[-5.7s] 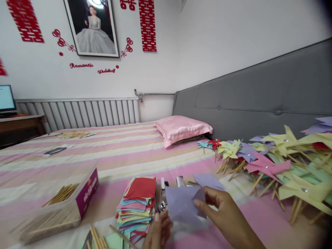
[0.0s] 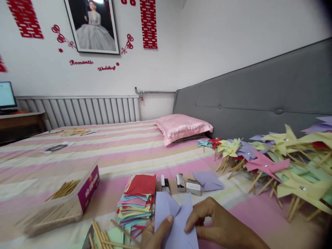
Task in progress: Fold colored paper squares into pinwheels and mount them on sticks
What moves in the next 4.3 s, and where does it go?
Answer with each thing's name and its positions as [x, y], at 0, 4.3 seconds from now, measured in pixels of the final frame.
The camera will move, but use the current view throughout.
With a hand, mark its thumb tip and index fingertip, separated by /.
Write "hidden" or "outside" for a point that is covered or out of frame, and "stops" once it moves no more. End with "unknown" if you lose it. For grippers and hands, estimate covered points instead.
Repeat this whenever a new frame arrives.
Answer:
left hand: [173, 215]/[175, 213] [168, 213]/[168, 219]
right hand: [191, 235]/[184, 235] [189, 205]/[186, 186]

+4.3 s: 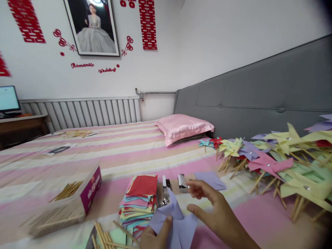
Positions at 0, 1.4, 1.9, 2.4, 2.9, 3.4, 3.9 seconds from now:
purple paper square (pinwheel): [174, 220] [170, 218] [171, 213] [176, 216] [177, 216] [177, 216] [187, 220]
right hand: [190, 206]/[187, 187] [179, 218]/[183, 222] [178, 212]/[187, 214] [180, 208]/[191, 213] [182, 209]/[191, 214] [180, 214]/[183, 186] [190, 217]/[186, 184]

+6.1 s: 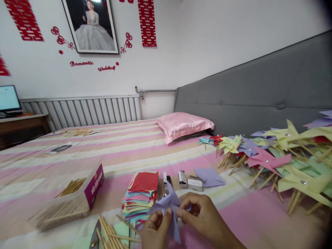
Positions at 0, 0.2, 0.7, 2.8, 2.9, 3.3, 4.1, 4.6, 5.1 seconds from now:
purple paper square (pinwheel): [171, 206] [172, 205] [174, 205] hidden [153, 205] [158, 204] [160, 206] stops
bunch of silver thumbtacks: [166, 197] [166, 197] [166, 197] hidden [184, 219] [185, 211] [186, 214] stops
left hand: [175, 208]/[172, 212] [178, 208]/[174, 212] [180, 210]/[178, 215] unknown
right hand: [176, 210]/[179, 217] [178, 209]/[181, 216] [178, 210]/[181, 218] [182, 216]/[175, 219] [187, 220]/[179, 223] [188, 204]/[186, 211] [185, 247]/[183, 243] outside outside

